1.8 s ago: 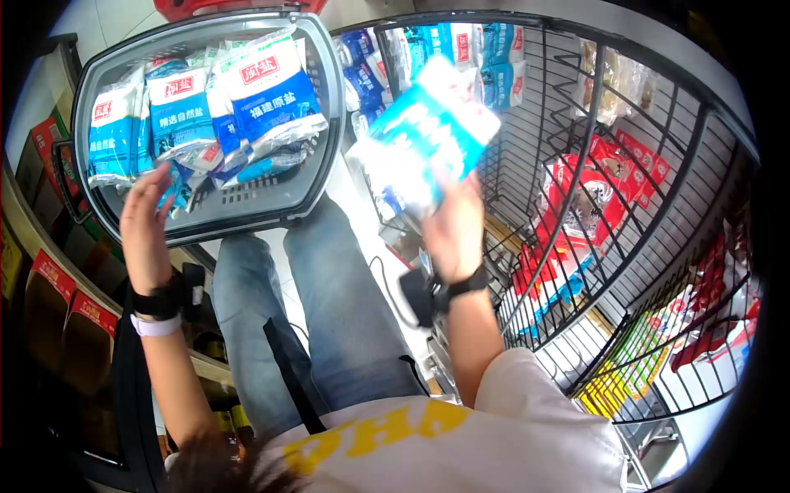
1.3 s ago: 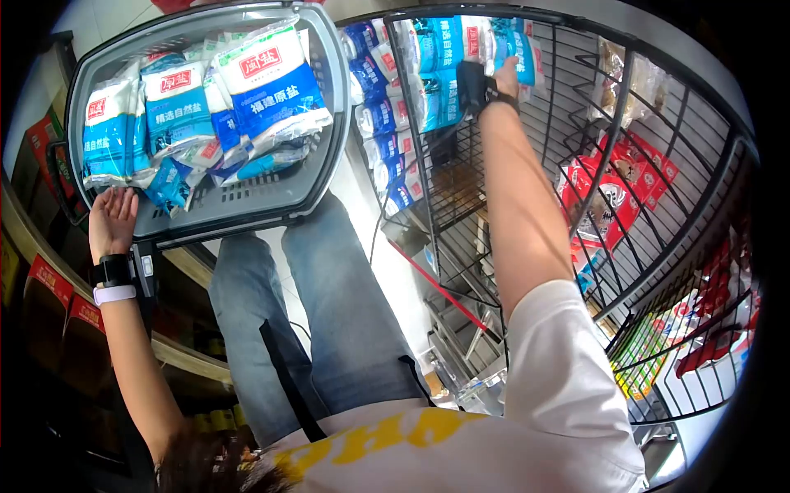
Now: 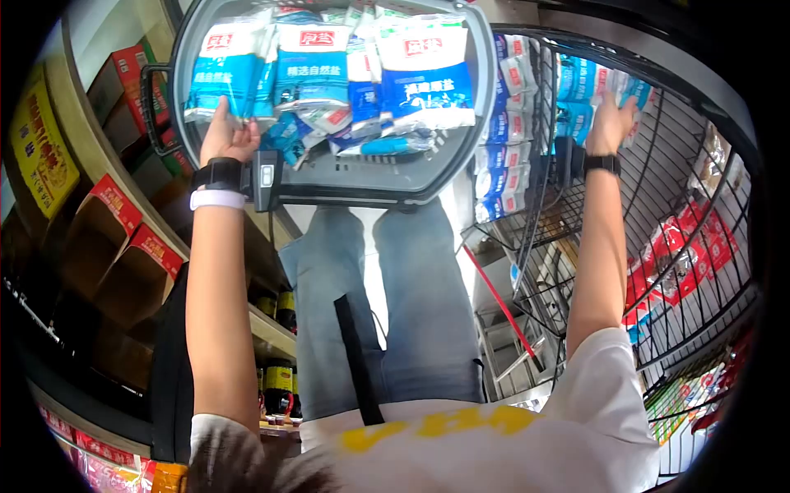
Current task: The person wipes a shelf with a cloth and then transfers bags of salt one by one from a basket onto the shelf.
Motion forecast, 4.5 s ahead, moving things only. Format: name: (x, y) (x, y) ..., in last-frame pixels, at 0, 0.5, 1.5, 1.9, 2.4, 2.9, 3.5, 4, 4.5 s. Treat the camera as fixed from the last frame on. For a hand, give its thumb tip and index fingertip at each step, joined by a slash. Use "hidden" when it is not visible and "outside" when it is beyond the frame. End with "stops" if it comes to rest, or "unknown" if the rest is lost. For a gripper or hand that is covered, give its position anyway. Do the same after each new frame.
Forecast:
light blue and white salt bag: (226, 70) (226, 68) (386, 149) (545, 161) (627, 144) (626, 128) (635, 137) stops
light blue and white salt bag: hidden hidden (389, 210) (416, 147) (374, 151) (401, 157) (490, 167) (608, 119) (586, 85)
left hand: (217, 91)/(236, 107) (220, 81)/(221, 87) (357, 187)/(354, 150) (399, 187)/(381, 147) (357, 185)/(344, 156) (381, 186)/(365, 154) (455, 206)/(435, 153) (448, 206)/(453, 180) (374, 208)/(378, 192)
right hand: (604, 83)/(633, 95) (501, 139)/(523, 102) (407, 171)/(395, 163) (551, 193)/(546, 179) (624, 149)/(621, 146) (627, 113)/(643, 134) (534, 187)/(551, 157) (613, 119)/(602, 111) (576, 80)/(562, 96)

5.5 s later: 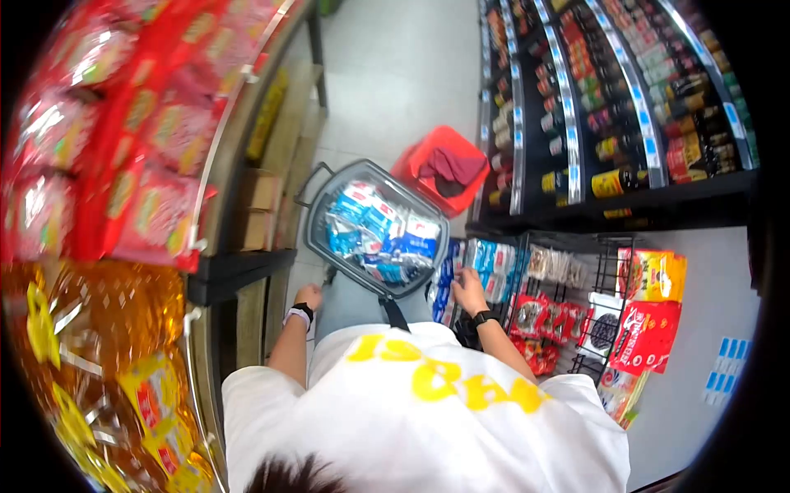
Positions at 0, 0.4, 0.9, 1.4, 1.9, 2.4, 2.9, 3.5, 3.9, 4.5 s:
light blue and white salt bag: (354, 207) hidden hidden hidden (354, 203) (398, 221) (503, 275) (521, 267) stops
left hand: (318, 285)/(319, 285) (290, 304)/(290, 303) (315, 225)/(314, 224) (335, 240)/(336, 238) (316, 260)/(318, 261) (337, 258)/(340, 259) (359, 232)/(357, 235) (367, 225)/(359, 219) (365, 228)/(352, 216) (376, 222)/(378, 222)
right hand: (455, 280)/(457, 271) (432, 255)/(437, 253) (427, 260)/(429, 259) (367, 226)/(370, 237) (348, 209)/(355, 225) (398, 231)/(397, 234) (506, 281)/(502, 280) (518, 267)/(528, 269) (503, 261)/(514, 261) (415, 257)/(415, 255)

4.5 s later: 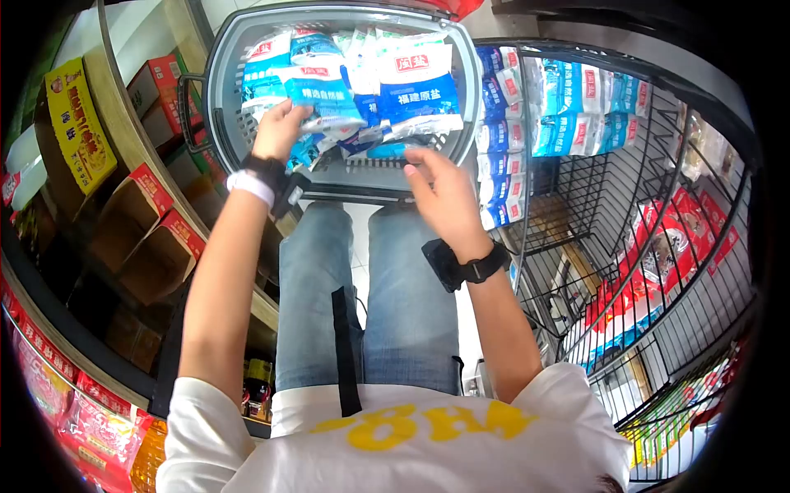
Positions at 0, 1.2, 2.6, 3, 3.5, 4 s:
light blue and white salt bag: (318, 91) (617, 140) stops
light blue and white salt bag: (306, 150) (306, 150) (288, 126) (288, 133) (287, 131) (319, 194)
left hand: (308, 106)/(314, 100) (377, 192)/(386, 187) (308, 146)/(295, 144) (315, 154)/(307, 166) (305, 152)/(305, 157) (292, 237)/(308, 234)
right hand: (408, 166)/(411, 151) (613, 150)/(613, 149) (414, 201)/(426, 165) (410, 193)/(417, 161) (392, 199)/(393, 177) (354, 214)/(350, 212)

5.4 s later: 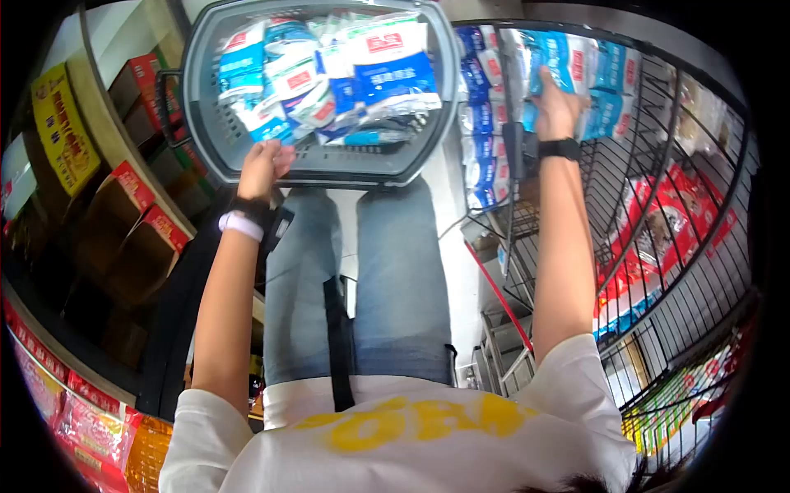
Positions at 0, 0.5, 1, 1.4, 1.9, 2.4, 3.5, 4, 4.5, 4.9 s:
light blue and white salt bag: (242, 62) (242, 61) (236, 56) (277, 127) (553, 165) (548, 118) (550, 117) (550, 117) (550, 117) hidden
light blue and white salt bag: (268, 121) (268, 121) (268, 121) (268, 121) (268, 121) (268, 121) (270, 124) (276, 141) (454, 173) (554, 121)
left hand: (275, 137)/(281, 140) (233, 88)/(237, 91) (227, 67)/(227, 71) (241, 171)/(249, 149) (431, 237)/(449, 216) (332, 185)/(341, 176) (279, 136)/(272, 135) (268, 147)/(258, 147) (393, 203)/(380, 198) (355, 194)/(364, 178)
right hand: (543, 63)/(574, 88) (510, 51)/(569, 39) (509, 50)/(568, 38) (428, 152)/(443, 128) (581, 166)/(578, 155) (558, 112)/(548, 122) (548, 121)/(568, 107) (357, 186)/(363, 161) (444, 193)/(454, 157) (553, 119)/(547, 118)

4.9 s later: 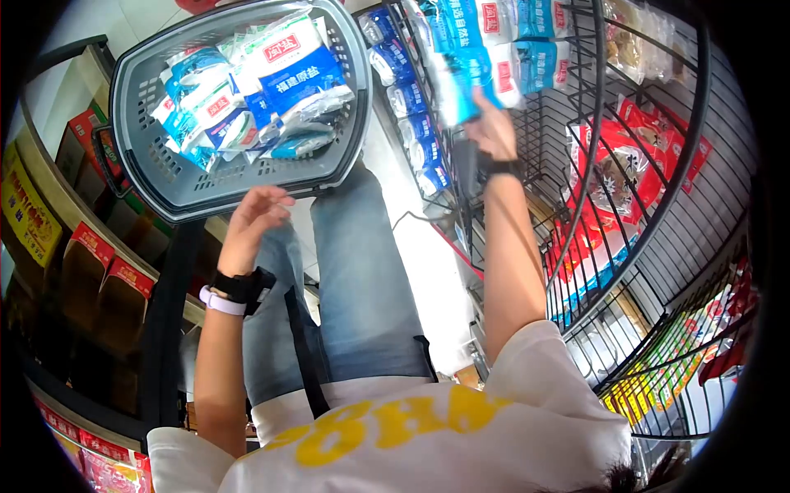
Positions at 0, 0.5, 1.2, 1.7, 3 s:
light blue and white salt bag: (478, 83) (463, 75) stops
light blue and white salt bag: (176, 123) (176, 123) (171, 121) (191, 172) (552, 27)
left hand: (276, 208)/(283, 190) (229, 178)/(235, 169) (181, 127)/(187, 136) (169, 223)/(183, 206) (206, 156)/(217, 147)
right hand: (477, 81)/(473, 82) (430, 87)/(499, 46) (438, 71)/(496, 38) (233, 200)/(237, 178) (524, 26)/(534, 43)

